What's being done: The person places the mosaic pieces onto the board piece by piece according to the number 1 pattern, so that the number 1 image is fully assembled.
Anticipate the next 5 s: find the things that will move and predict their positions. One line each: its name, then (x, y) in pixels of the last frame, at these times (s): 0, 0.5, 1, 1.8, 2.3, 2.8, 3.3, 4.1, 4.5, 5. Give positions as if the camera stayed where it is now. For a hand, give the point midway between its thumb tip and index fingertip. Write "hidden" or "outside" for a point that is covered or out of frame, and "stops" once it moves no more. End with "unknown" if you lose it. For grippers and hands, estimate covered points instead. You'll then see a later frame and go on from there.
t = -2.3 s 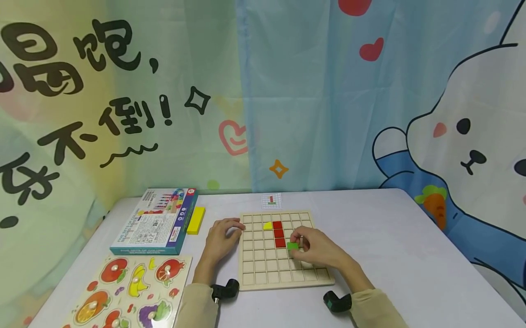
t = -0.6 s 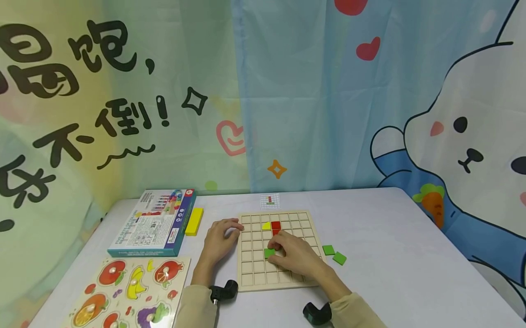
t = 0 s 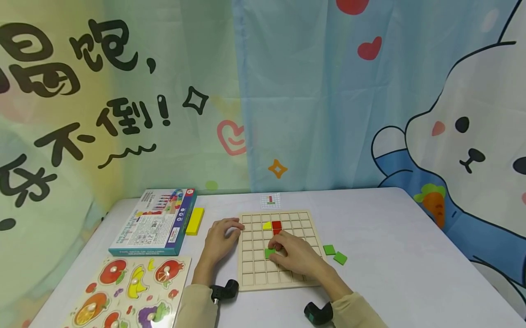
green square tile: (330, 250) (330, 250) (330, 250) (330, 250) (330, 250) (329, 249) (329, 248) (325, 241) (323, 239) (314, 238)
right hand: (276, 250) (280, 248) (297, 242) (323, 239) (331, 244) (333, 246) (334, 241) (331, 234) (329, 232) (322, 234)

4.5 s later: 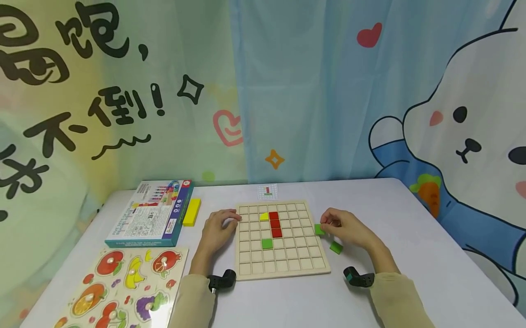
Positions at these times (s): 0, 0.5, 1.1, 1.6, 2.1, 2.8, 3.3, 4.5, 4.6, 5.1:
green square tile: (320, 230) (311, 229) (300, 232) (291, 235) (283, 239) (279, 241) stops
right hand: (326, 223) (318, 225) (308, 227) (299, 229) (291, 232) (286, 235) (286, 236) (290, 234) (292, 233) (310, 228)

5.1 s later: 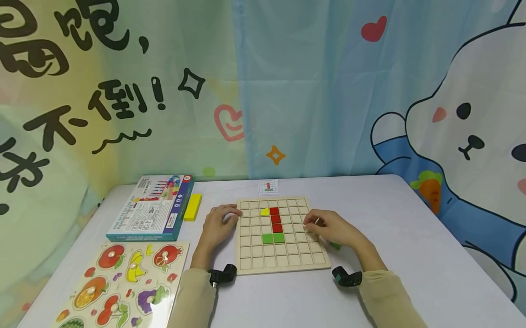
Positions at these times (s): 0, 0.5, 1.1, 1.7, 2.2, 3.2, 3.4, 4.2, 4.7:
green square tile: (336, 244) (336, 244) (336, 244) (337, 241) (334, 233) (315, 228) (308, 231) (299, 235) (294, 235)
right hand: (310, 225) (326, 226) (336, 233) (341, 239) (335, 236) (315, 230) (310, 228) (303, 230) (298, 230)

